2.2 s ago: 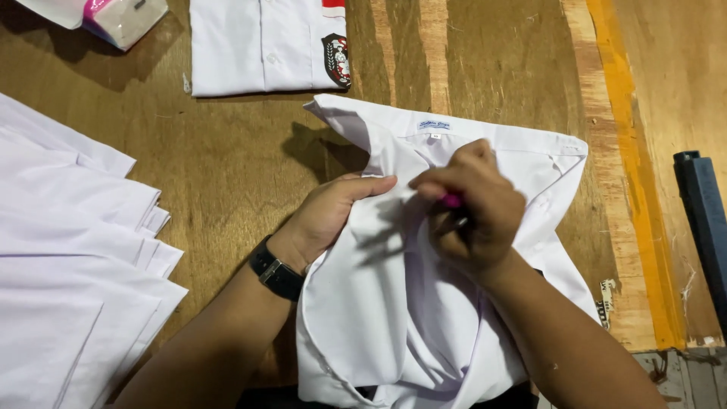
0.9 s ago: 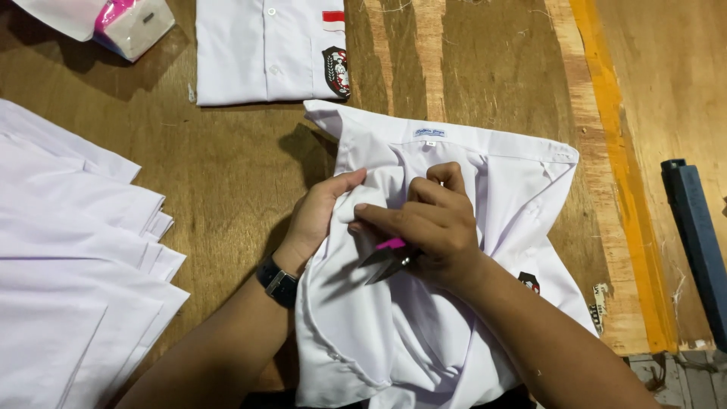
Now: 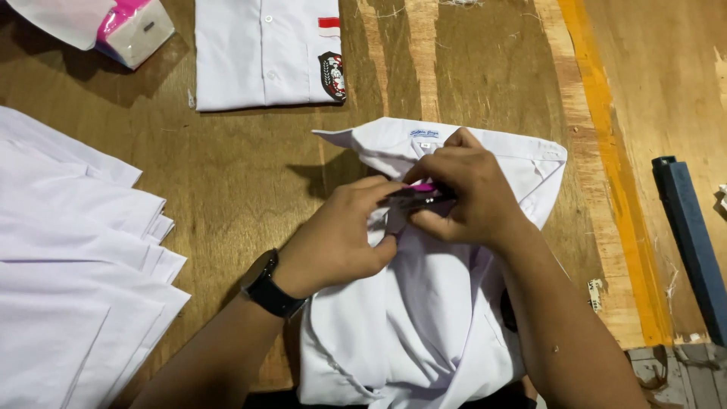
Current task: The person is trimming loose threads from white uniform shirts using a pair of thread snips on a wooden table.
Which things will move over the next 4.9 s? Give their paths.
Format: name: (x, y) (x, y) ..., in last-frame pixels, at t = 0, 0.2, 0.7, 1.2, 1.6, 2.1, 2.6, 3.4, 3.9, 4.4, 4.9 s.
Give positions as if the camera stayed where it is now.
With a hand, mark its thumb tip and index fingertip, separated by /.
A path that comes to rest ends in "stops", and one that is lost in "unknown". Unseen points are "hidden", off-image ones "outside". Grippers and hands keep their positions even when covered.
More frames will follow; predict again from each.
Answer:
white uniform shirt: (426, 267) (425, 257) (454, 250) (456, 246) (436, 240) (428, 241) (432, 241) (430, 264) (431, 260) stops
pink and black thread snips: (418, 194) (525, 139) (593, 116) (601, 108) (601, 99) (630, 87) (634, 84) (397, 199) (423, 186) (426, 179) (433, 176)
left hand: (392, 236)/(421, 197) (385, 225)/(392, 197) (417, 243)/(441, 235) (398, 226)/(415, 221) (377, 203)/(384, 199) (321, 206)/(338, 204) (328, 205)/(341, 190) (370, 193)/(366, 171) (246, 90)/(271, 146) (335, 189)/(344, 185) (345, 214)/(343, 185)
right hand: (412, 209)/(412, 188) (506, 141)/(500, 156) (546, 133)/(549, 143) (551, 129)/(548, 127) (554, 122)/(556, 133) (580, 112)/(592, 119) (586, 106)/(614, 95) (368, 224)/(355, 192) (393, 202)/(422, 211) (398, 200)/(434, 203) (404, 196)/(437, 202)

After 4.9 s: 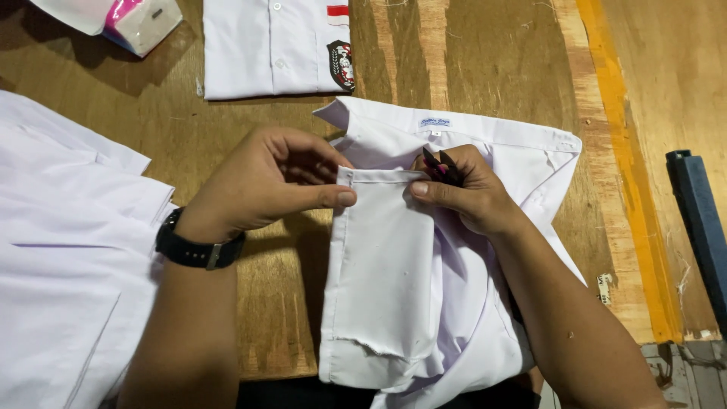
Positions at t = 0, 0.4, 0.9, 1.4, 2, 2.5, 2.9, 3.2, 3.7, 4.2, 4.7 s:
white uniform shirt: (441, 250) (440, 250) (435, 249) (434, 248) (436, 249) (437, 249) (434, 250) (439, 250) (432, 241) (421, 242) (422, 245)
pink and black thread snips: (442, 168) (469, 187) (421, 214) (415, 210) (414, 208) (412, 207) (453, 183) (449, 164) (531, 119) (471, 215) (530, 123)
left hand: (353, 206)/(351, 177) (396, 214)/(407, 195) (383, 209)/(395, 194) (390, 219)/(395, 203) (391, 217)/(397, 204) (391, 217)/(393, 209) (392, 206)/(392, 199) (373, 147)/(382, 153) (385, 191)/(400, 226) (364, 171)/(389, 195) (365, 182)/(392, 191)
right hand: (413, 189)/(445, 195) (456, 208)/(436, 164) (422, 222)/(417, 185) (417, 219)/(413, 183) (415, 218)/(410, 185) (416, 216)/(409, 186) (434, 186)/(421, 163) (412, 188)/(424, 182) (475, 123)/(485, 110) (397, 237)/(405, 196) (496, 111)/(504, 157)

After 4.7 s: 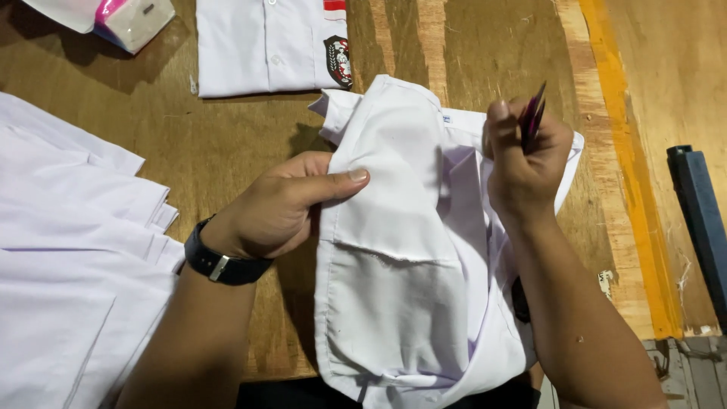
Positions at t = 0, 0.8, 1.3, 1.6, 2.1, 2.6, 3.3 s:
white uniform shirt: (423, 244) (427, 253) (437, 237) stops
pink and black thread snips: (533, 118) (413, 183) (529, 102) (522, 101) (521, 98) (527, 95) (531, 87)
left hand: (364, 180)/(391, 189) (356, 149)/(383, 148) (384, 251)/(392, 237) (373, 251)/(403, 236) (345, 214)/(363, 183) (338, 213)/(368, 212) (399, 245)/(399, 231)
right hand: (498, 106)/(505, 153) (380, 211)/(423, 209) (486, 101)/(481, 113) (478, 99)/(495, 133) (477, 98)/(479, 119) (482, 93)/(500, 125) (488, 83)/(485, 105)

